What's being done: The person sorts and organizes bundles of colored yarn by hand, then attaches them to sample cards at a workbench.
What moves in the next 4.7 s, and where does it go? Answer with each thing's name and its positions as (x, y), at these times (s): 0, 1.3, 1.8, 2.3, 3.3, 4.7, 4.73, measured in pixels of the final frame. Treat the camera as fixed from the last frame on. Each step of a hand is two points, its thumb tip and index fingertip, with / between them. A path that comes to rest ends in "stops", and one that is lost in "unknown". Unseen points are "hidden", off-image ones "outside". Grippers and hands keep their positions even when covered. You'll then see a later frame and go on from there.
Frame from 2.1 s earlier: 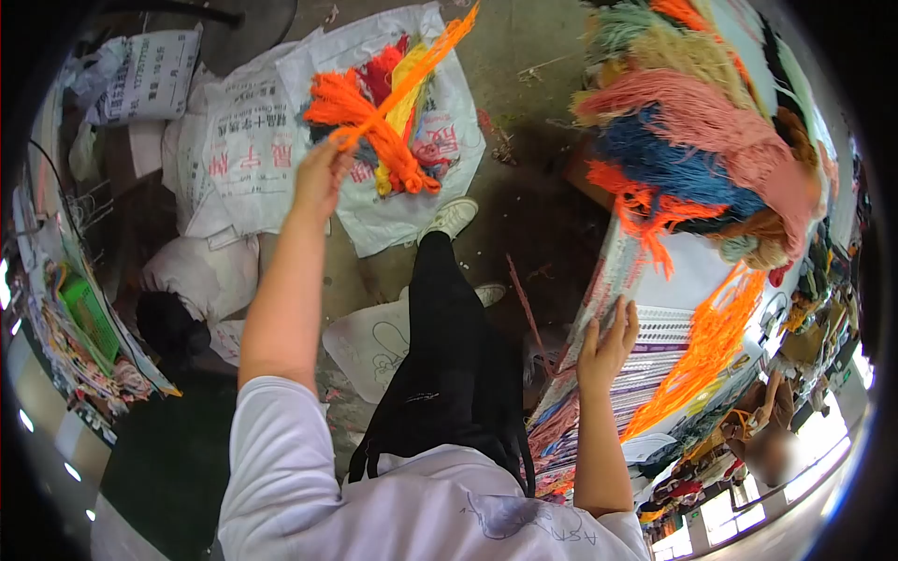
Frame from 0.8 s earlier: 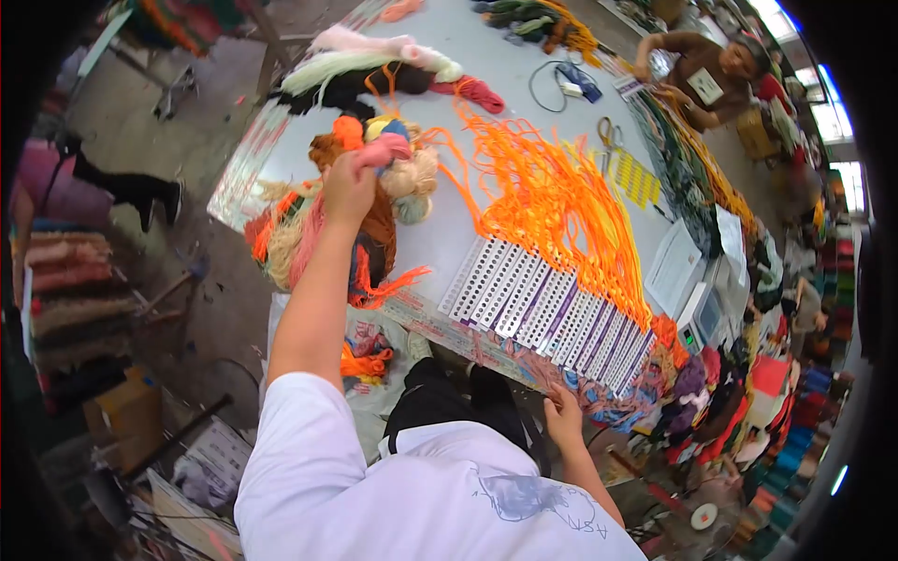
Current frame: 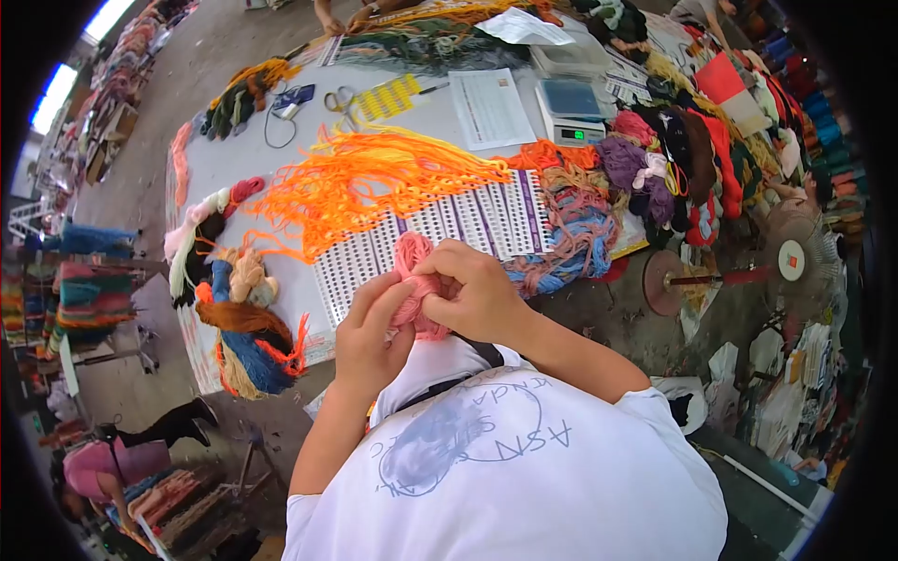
pink yarn skein: (417, 285) (495, 191) (475, 186) (474, 190) (391, 318) (352, 311) (358, 308)
left hand: (403, 318)/(404, 290) (506, 183)/(510, 189) (459, 155)/(478, 151) (455, 160)/(459, 182) (416, 273)/(473, 306) (377, 217)/(406, 201) (391, 214)/(421, 197)
right hand: (433, 295)/(424, 275) (556, 175)/(524, 137) (539, 165)/(513, 127) (536, 188)/(515, 152) (546, 236)/(508, 210) (464, 239)/(454, 210) (464, 233)/(454, 205)

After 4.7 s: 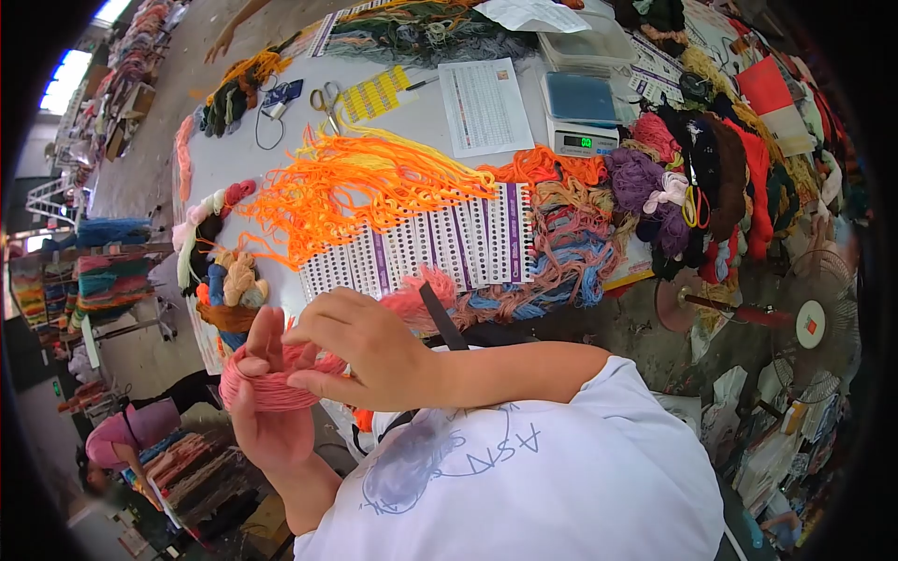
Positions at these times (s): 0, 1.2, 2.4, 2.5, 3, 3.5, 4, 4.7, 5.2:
pink yarn skein: (276, 384) (162, 332) (157, 347) (158, 345) stops
left hand: (235, 384)/(258, 365) (165, 352)/(159, 297) (164, 361)/(161, 307) (164, 358)/(159, 307) (165, 353)/(157, 302) (166, 350)/(158, 300) (135, 340)/(158, 308) (160, 362)/(153, 307) (157, 360)/(157, 304)
right hand: (304, 390)/(303, 353) (194, 353)/(197, 347) (186, 362)/(183, 357) (193, 359)/(191, 354) (186, 354)/(185, 349) (182, 355)/(180, 345) (172, 364)/(175, 345) (176, 365)/(180, 360) (179, 363)/(184, 359)

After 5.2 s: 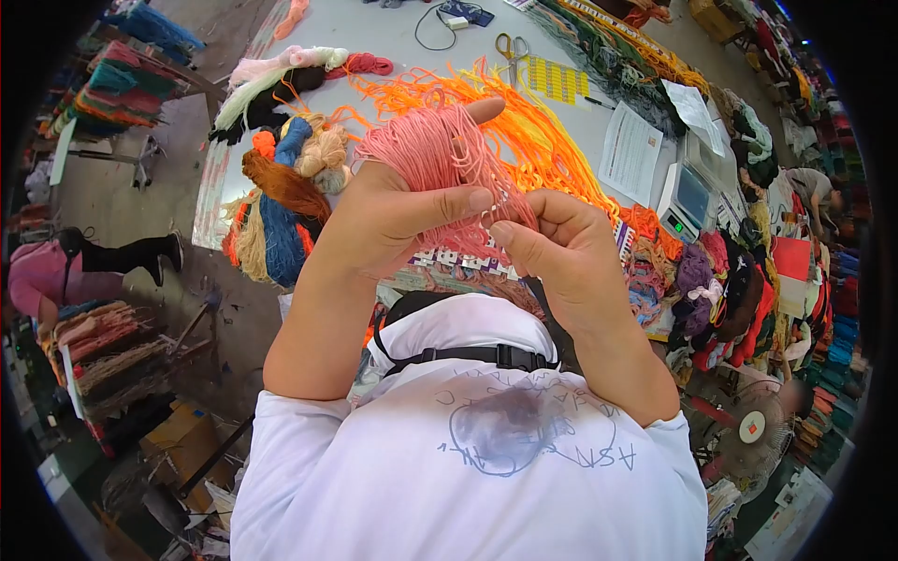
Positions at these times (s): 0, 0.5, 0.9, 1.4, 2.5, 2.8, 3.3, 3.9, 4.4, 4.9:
pink yarn skein: (428, 151) (423, 145) (417, 151) (407, 158) (316, 200) (324, 211) (328, 204) (336, 187) (327, 180) (292, 151)
thin bunch of pink yarn strands: hidden hidden hidden (484, 176) (548, 197) (463, 179) (446, 181) (410, 176) (373, 172) (349, 130)
left hand: (493, 201)/(486, 112) (497, 190)/(483, 107) (483, 196)/(480, 113) (409, 209)/(462, 169) (378, 185)/(383, 186) (399, 191)/(393, 192) (400, 189)/(402, 190) (369, 170)/(375, 172) (329, 156)/(328, 156) (286, 115)/(286, 111)
right hand: (500, 230)/(497, 227) (513, 197)/(505, 181) (499, 187)/(497, 186) (510, 203)/(494, 197) (509, 200)/(504, 199) (408, 185)/(411, 187) (404, 190)/(405, 188) (422, 185)/(422, 180) (422, 190)/(423, 185) (412, 184)/(417, 176)

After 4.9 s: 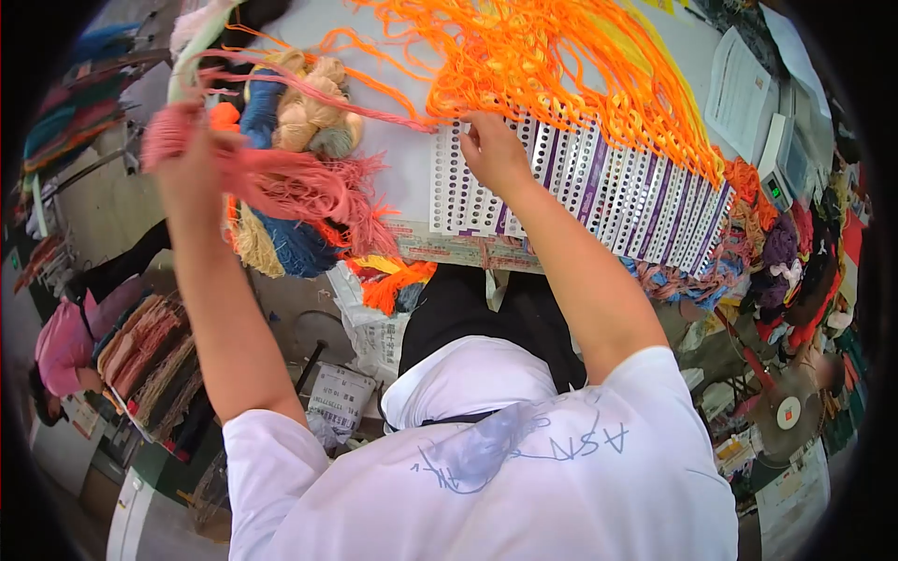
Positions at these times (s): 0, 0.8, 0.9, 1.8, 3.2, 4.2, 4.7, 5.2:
pink yarn skein: (246, 165) (414, 385) (412, 387) (382, 430) (366, 458) (396, 457) (339, 392) (237, 250)
thin bunch of pink yarn strands: hidden hidden hidden hidden hidden hidden (586, 393) (673, 255)
left hand: (209, 114)/(208, 104) (519, 462)/(578, 336) (527, 458)/(572, 321) (457, 487)/(535, 362) (466, 528)/(520, 411) (478, 507)/(553, 443) (347, 373)/(411, 384) (131, 266)/(137, 273)
right hand: (461, 140)/(466, 124) (562, 433)/(525, 404) (571, 439)/(534, 411) (533, 484)/(525, 459) (519, 493)/(501, 470) (539, 469)/(524, 445) (652, 380)/(642, 367) (800, 298)/(799, 301)

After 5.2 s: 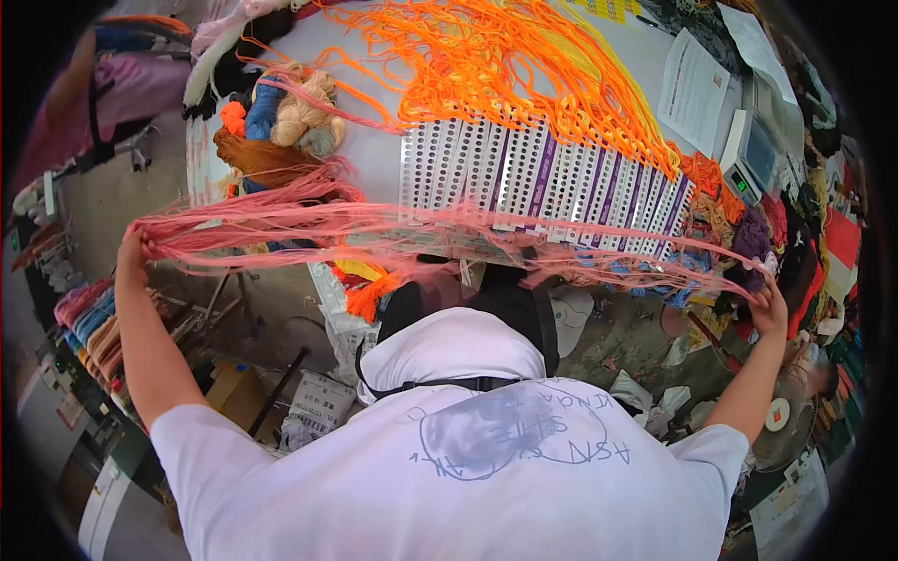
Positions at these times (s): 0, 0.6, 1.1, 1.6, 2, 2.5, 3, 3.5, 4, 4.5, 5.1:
pink yarn skein: (232, 227) (315, 160) (339, 161) (330, 167) (349, 139) (311, 137) (298, 109) (330, 158) (346, 172) (313, 193) (265, 226)
thin bunch of pink yarn strands: (631, 245) (570, 136) (503, 130) (484, 131) (427, 128) (368, 124) (281, 91) stops
left hand: (139, 228)/(144, 233) (397, 136)/(402, 134) (417, 139)/(420, 136) (385, 125)/(387, 132) (409, 136)/(411, 124) (286, 109)/(285, 106) (314, 104)/(328, 93) (355, 172)/(413, 146) (422, 202)/(444, 148) (367, 222)/(395, 173) (338, 294)/(338, 142)
right hand: (769, 276)/(768, 279) (495, 141)/(493, 141) (429, 137)/(435, 137) (441, 143)/(443, 130) (441, 140)/(443, 131) (448, 141)/(451, 132) (400, 138)/(407, 126) (437, 218)/(415, 210) (465, 249)/(442, 236) (427, 281)/(438, 250) (418, 319)/(417, 297)

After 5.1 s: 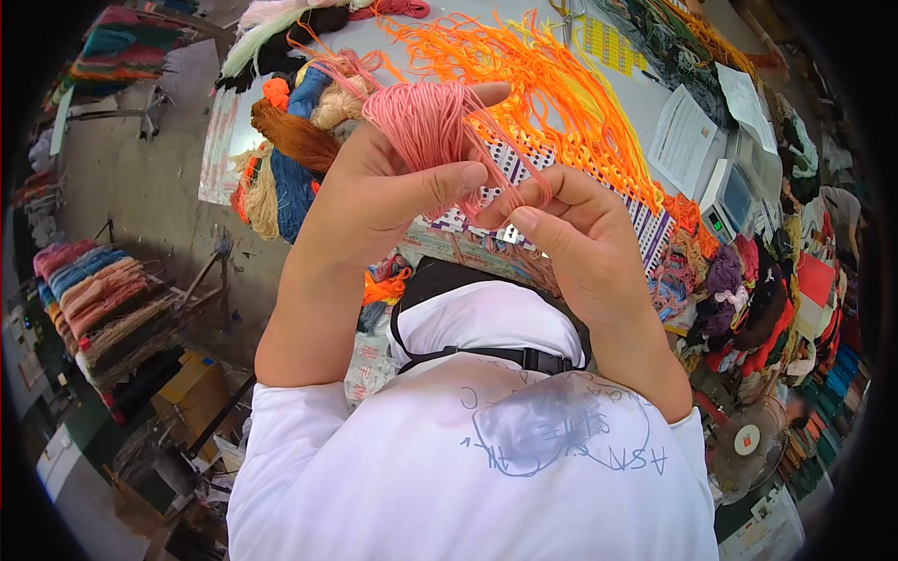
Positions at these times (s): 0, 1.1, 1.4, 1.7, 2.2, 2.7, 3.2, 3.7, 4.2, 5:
pink yarn skein: (421, 123) (433, 123) (425, 137) (281, 158) (317, 140) (387, 147) (397, 148) (390, 147) (415, 130) (390, 87)
thin bunch of pink yarn strands: (522, 175) (537, 161) (527, 175) (622, 226) (692, 218) (547, 142) (526, 142) (524, 139) (512, 138) (437, 78)
left hand: (483, 171)/(486, 91) (489, 157)/(498, 104) (444, 173)/(454, 158) (198, 142)/(196, 155) (248, 95)/(253, 100) (450, 140)/(446, 141) (457, 148)/(456, 150) (432, 131)/(435, 129) (463, 149)/(469, 144) (397, 73)/(409, 76)
right hand: (520, 211)/(514, 202) (529, 193)/(514, 195) (565, 205)/(552, 208) (722, 252)/(716, 248) (734, 259)/(730, 251) (468, 140)/(470, 145) (467, 148)/(470, 148) (476, 151)/(478, 139) (470, 149)/(473, 142) (473, 134)/(479, 129)

